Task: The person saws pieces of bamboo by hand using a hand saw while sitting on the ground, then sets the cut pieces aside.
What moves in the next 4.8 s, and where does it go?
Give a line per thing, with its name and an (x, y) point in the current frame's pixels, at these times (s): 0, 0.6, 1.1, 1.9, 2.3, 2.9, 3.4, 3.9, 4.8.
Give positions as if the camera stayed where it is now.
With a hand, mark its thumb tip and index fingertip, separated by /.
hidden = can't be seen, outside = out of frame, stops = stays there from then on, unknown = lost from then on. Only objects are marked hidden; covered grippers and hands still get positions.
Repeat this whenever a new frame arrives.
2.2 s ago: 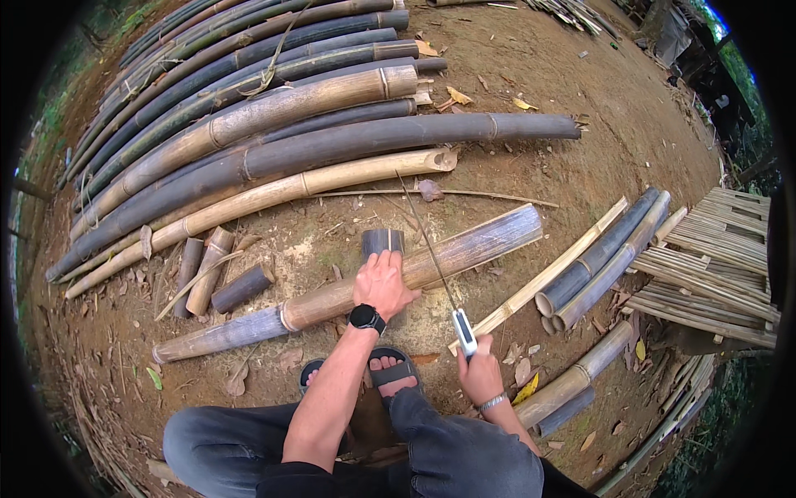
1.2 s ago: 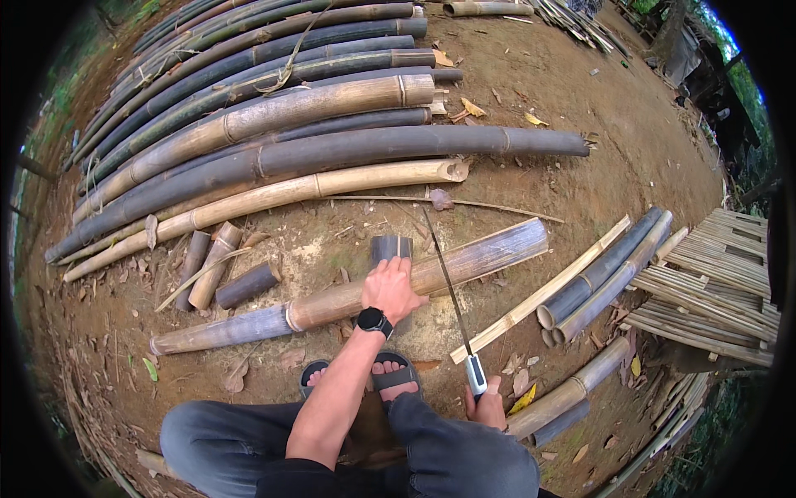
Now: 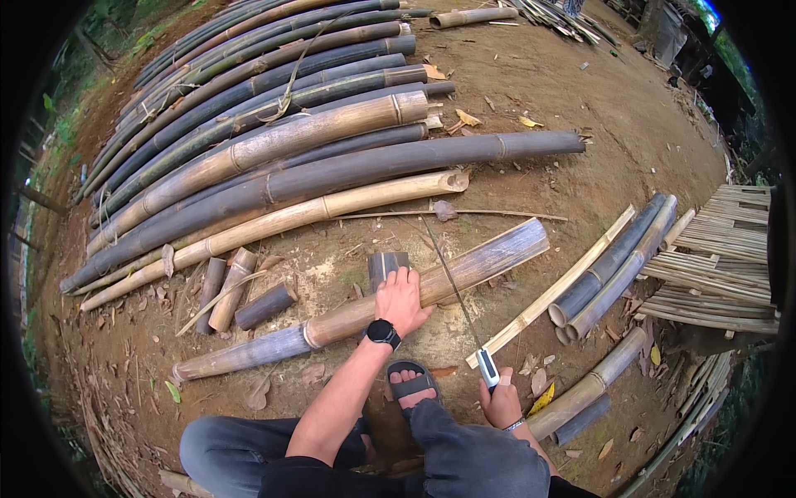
hand saw with white and black handle: (474, 334) (459, 310) (462, 324) (465, 304) (469, 317) (472, 310) (476, 320) (481, 348) (483, 337)
left hand: (430, 306)/(413, 279) (431, 324)/(417, 297) (432, 317)/(414, 290) (435, 314)/(416, 290) (436, 318)/(416, 292) (437, 315)/(417, 291) (439, 314)/(417, 290) (436, 315)/(416, 295) (434, 315)/(416, 296)
right hand: (481, 383)/(498, 374) (465, 363)/(484, 353) (469, 373)/(488, 369) (474, 365)/(492, 359) (475, 369)/(493, 361) (478, 369)/(496, 363) (481, 377)/(501, 370) (480, 380)/(497, 377) (479, 377)/(497, 370)

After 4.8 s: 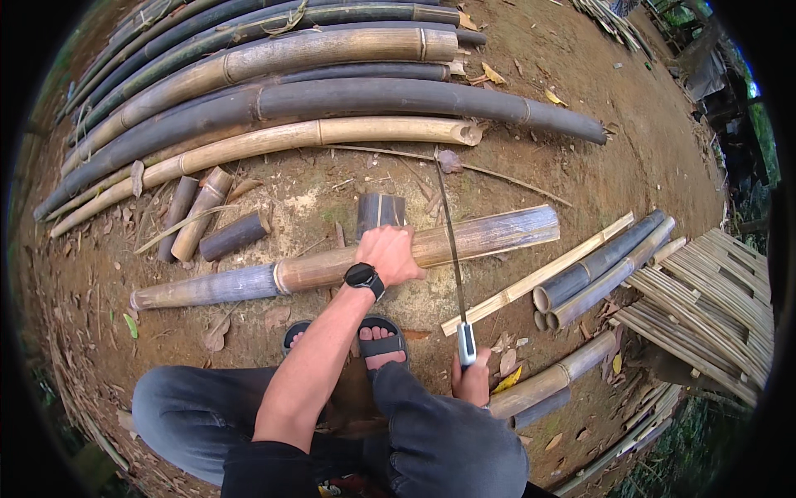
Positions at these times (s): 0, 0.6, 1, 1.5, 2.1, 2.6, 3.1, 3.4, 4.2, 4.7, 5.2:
hand saw with white and black handle: (461, 304) (457, 302) (461, 303) (459, 306) (461, 304) (450, 272) (458, 310) (460, 310) (452, 293) (453, 271) (454, 314)

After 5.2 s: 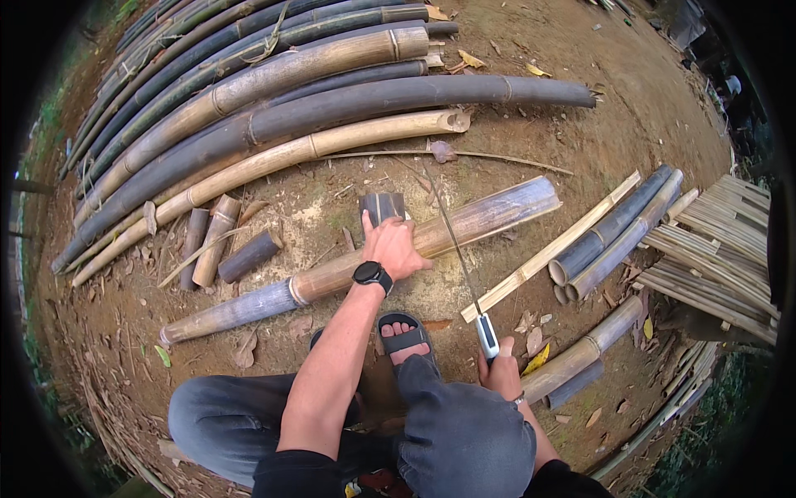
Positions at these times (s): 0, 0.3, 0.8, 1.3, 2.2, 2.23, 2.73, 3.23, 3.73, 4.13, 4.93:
hand saw with white and black handle: (474, 298) (469, 289) (460, 291) (456, 252) (463, 250) (465, 262) (473, 265) (490, 323) (475, 287) (488, 320) (466, 276)
right hand: (477, 336)/(496, 330) (475, 332)/(494, 326) (470, 339)/(488, 333) (471, 323)/(490, 316) (476, 318)/(497, 309) (478, 326)/(499, 319) (480, 320)/(501, 314) (488, 356)/(509, 349) (484, 346)/(504, 341) (488, 352)/(507, 347) (484, 335)/(503, 327)

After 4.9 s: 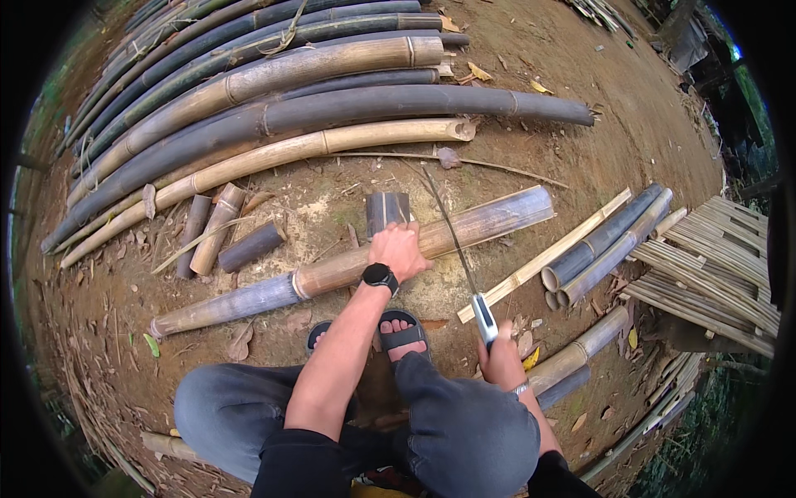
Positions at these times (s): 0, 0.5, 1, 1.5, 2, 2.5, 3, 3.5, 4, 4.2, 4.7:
hand saw with white and black handle: (470, 280) (472, 264) (471, 263) (485, 266) (481, 274) (477, 271) (480, 291) (483, 293) (469, 252) (482, 280) (481, 278)
tan and grey bamboo pole: (354, 266) (357, 256) (353, 247) (362, 245) (357, 248) (364, 245) (366, 246) (371, 246) (363, 250) (365, 245) (366, 252)
left hand: (434, 263)/(413, 238) (423, 251)/(407, 225) (418, 246)/(399, 197) (432, 243)/(419, 205) (413, 258)/(404, 211) (435, 247)/(419, 217) (438, 247)/(420, 222) (445, 246)/(420, 222) (439, 248)/(416, 223) (440, 243)/(418, 221) (440, 252)/(418, 229)
right hand: (484, 337)/(502, 330) (470, 315)/(489, 306) (471, 300)/(490, 292) (477, 303)/(492, 297) (472, 314)/(488, 306) (469, 323)/(487, 315) (473, 337)/(491, 330) (476, 339)/(494, 332) (468, 318)/(485, 309) (479, 332)/(496, 324) (477, 333)/(495, 325)

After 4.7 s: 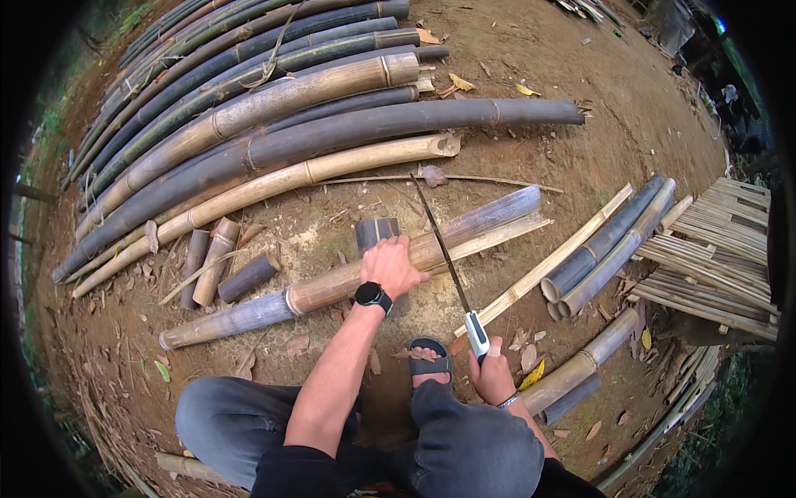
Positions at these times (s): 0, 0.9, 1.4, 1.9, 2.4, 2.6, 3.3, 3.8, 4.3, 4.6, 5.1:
hand saw with white and black handle: (463, 298) (552, 294) (571, 282) (571, 282) (571, 282) (571, 282) (537, 290) (539, 289) (546, 290) (579, 295) (469, 269)
tan and grey bamboo pole: (351, 279) (371, 270) (374, 268) (381, 268) (393, 268) (391, 265) (378, 266) (364, 266) (364, 272) (369, 270) (363, 272)
short split bamboo half-shell: (491, 217) (491, 217) (485, 218) (515, 234) (569, 272) (552, 318) (534, 321) stops
right hand: (469, 350)/(487, 341) (521, 329)/(537, 327) (484, 226)/(479, 209) (529, 249)/(532, 245) (573, 269)/(580, 274) (554, 313)/(564, 314) (479, 364)/(498, 366) (480, 357)/(497, 359) (512, 362)/(503, 366) (514, 372)/(529, 368) (458, 358)/(471, 348)

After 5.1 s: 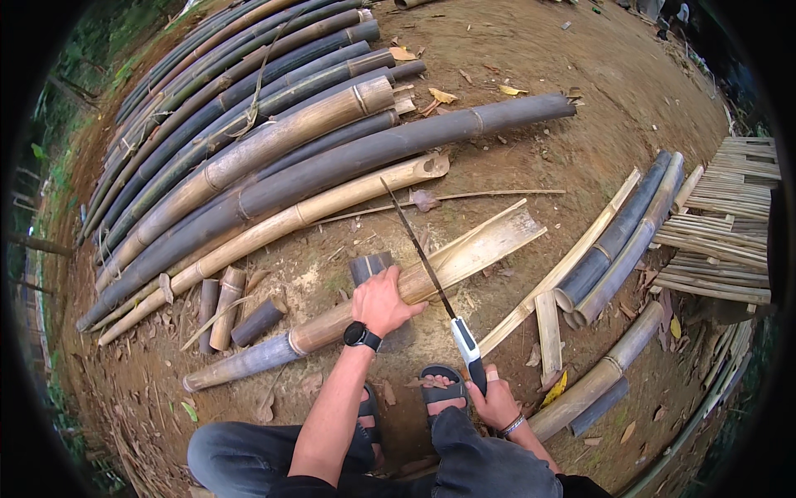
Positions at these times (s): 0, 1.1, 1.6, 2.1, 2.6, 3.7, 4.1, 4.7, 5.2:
hand saw with white and black handle: (448, 308) (423, 339) (423, 346) (421, 332) (436, 367) (458, 314) (472, 334) (472, 332) (487, 361)
right hand: (469, 385)/(483, 373) (475, 385)/(492, 366) (477, 380)/(493, 365) (479, 376)/(494, 361) (487, 394)/(504, 379) (467, 377)/(483, 366) (472, 393)/(488, 380) (472, 391)/(488, 379) (479, 400)/(494, 389)

